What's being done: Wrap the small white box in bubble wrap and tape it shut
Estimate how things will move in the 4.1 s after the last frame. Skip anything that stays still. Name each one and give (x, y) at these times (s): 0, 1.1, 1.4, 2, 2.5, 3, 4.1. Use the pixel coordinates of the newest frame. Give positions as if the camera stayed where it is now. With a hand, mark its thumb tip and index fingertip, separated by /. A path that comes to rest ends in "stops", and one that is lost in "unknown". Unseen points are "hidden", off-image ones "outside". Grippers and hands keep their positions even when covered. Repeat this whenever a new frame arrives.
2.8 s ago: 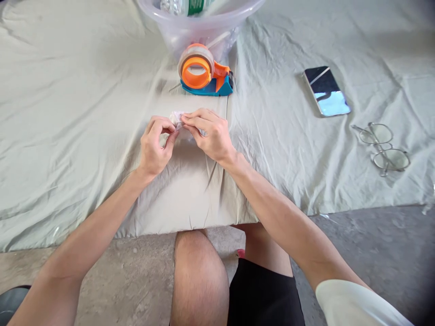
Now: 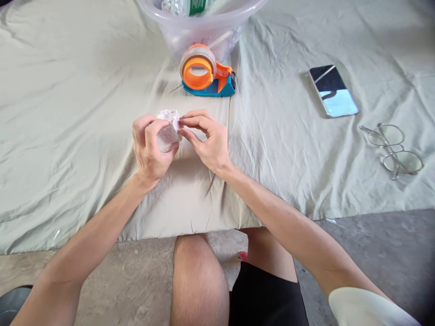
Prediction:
bubble wrap sheet: (168, 129) (174, 122) (169, 121) (175, 124) (178, 131) (171, 135) (173, 153)
small white box with red label: (168, 129) (174, 121) (169, 121) (175, 123) (178, 131) (173, 131) (174, 145)
left hand: (176, 133)/(166, 124) (175, 134)/(169, 126) (167, 134)/(170, 132) (170, 134)/(171, 133) (187, 148)/(173, 125) (171, 158)/(151, 122) (185, 179)/(154, 135)
right hand: (177, 128)/(177, 128) (176, 135)/(173, 111) (182, 132)/(174, 129) (187, 130)/(187, 138) (187, 128)/(188, 130) (178, 152)/(177, 130) (184, 158)/(178, 147)

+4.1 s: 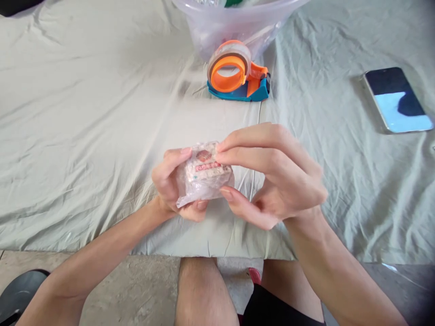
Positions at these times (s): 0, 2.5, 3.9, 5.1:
bubble wrap sheet: (204, 177) (246, 189) (232, 182) (235, 170)
small white box with red label: (206, 167) (246, 191) (231, 182) (232, 169)
right hand: (220, 185)/(212, 171) (253, 206)/(269, 166) (238, 192)/(233, 175) (242, 179)/(252, 176)

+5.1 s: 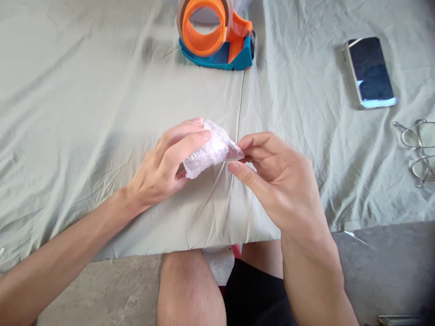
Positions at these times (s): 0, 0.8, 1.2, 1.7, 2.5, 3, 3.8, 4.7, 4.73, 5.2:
bubble wrap sheet: (211, 149) (206, 156) (201, 162) (199, 158) (202, 164) (203, 171) (200, 162) stops
small white box with red label: (208, 149) (205, 153) (199, 157) (198, 153) (202, 160) (203, 167) (199, 157) (205, 162) stops
left hand: (201, 161)/(213, 134) (214, 183)/(203, 115) (207, 170)/(215, 123) (203, 159)/(214, 124) (205, 160)/(222, 128) (206, 163)/(232, 142) (209, 164)/(214, 114) (208, 169)/(230, 132) (209, 168)/(233, 131) (203, 159)/(235, 132)
right hand: (220, 160)/(232, 156) (220, 166)/(228, 166) (199, 172)/(214, 166) (203, 168)/(207, 168) (204, 170)/(210, 174) (198, 178)/(206, 182) (212, 171)/(211, 180) (210, 163)/(208, 172) (207, 164)/(208, 173) (212, 165)/(209, 176)

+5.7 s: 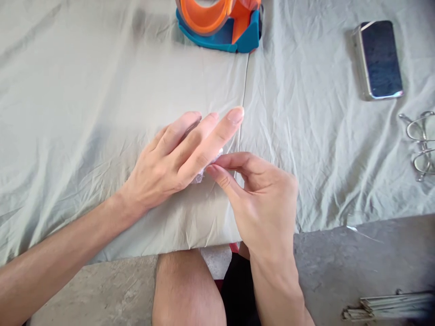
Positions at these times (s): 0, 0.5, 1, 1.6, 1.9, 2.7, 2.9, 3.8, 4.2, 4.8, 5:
bubble wrap sheet: (207, 168) (208, 160) (208, 157) (208, 160) (208, 153) (202, 149) (202, 148) (185, 119) (198, 159) (191, 142) (187, 144)
small white box with red label: hidden hidden hidden (209, 150) (209, 146) (200, 145) (200, 144) (179, 106) (197, 152) (184, 133) (178, 135)
strip of clear tape: hidden hidden hidden hidden hidden hidden hidden (245, 166) (227, 151) (237, 152) (233, 155)
left hand: (197, 145)/(245, 113) (220, 135)/(231, 102) (202, 150)/(230, 102) (217, 172)/(217, 129) (220, 166)/(214, 127) (218, 159)/(215, 127) (218, 161)/(216, 127) (168, 90)/(180, 80) (224, 208)/(216, 131) (201, 146)/(198, 124) (192, 132)/(189, 120)
right hand: (206, 160)/(209, 167) (219, 166)/(210, 174) (207, 165)/(209, 172) (235, 156)/(233, 167) (235, 158)/(230, 160) (226, 146)/(223, 162) (217, 148)/(221, 156) (273, 170)/(277, 175) (243, 132)/(242, 146) (270, 152)/(245, 154) (285, 168)/(258, 160)

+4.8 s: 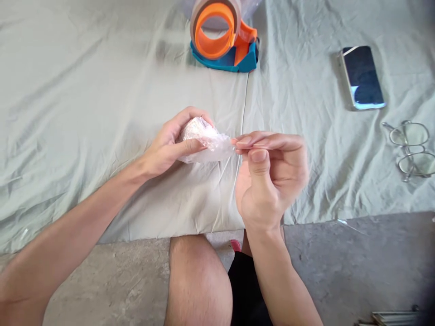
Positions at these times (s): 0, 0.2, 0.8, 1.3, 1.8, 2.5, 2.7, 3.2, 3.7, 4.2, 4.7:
bubble wrap sheet: (206, 142) (203, 143) (179, 107) (191, 124) (193, 126) (203, 137) (198, 144) (205, 134) (204, 129) (192, 112) (197, 135)
small white box with red label: (199, 136) (194, 138) hidden hidden hidden hidden (188, 137) (200, 120) (197, 129) (200, 128) (206, 111)
strip of clear tape: (239, 148) (237, 149) (286, 219) (320, 268) (290, 218) hidden hidden hidden hidden hidden hidden
left hand: (213, 145)/(209, 130) (206, 135)/(202, 127) (170, 83)/(185, 93) (188, 107)/(193, 108) (198, 110)/(196, 114) (207, 117)/(200, 117) (197, 105)/(203, 106) (191, 117)/(191, 97) (175, 110)/(183, 106) (164, 97)/(148, 92) (180, 114)/(187, 107)
right hand: (259, 147)/(244, 150) (268, 156)/(253, 152) unknown

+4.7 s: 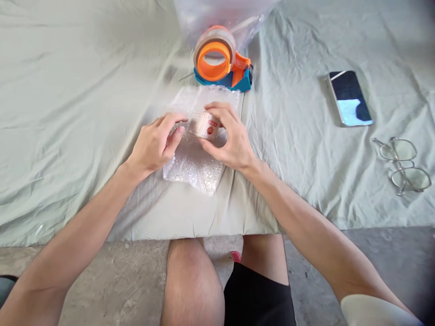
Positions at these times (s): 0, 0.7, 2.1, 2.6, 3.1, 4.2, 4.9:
bubble wrap sheet: (197, 145) (199, 137) (202, 146) (201, 146) (202, 142) (211, 135) (214, 134)
small white box with red label: (205, 126) (266, 98) (266, 98) (266, 98) (266, 98) (261, 101) (267, 95)
left hand: (182, 127)/(189, 121) (175, 113)/(185, 112) (186, 140)/(188, 121) (184, 141)/(189, 121) (180, 139)/(188, 114) (192, 151)/(187, 114) (193, 157)/(188, 115)
right hand: (199, 140)/(200, 116) (232, 119)/(215, 109) (233, 100)/(234, 88) (231, 111)/(221, 102) (208, 136)/(199, 119) (243, 106)/(264, 81) (254, 98)/(272, 77)

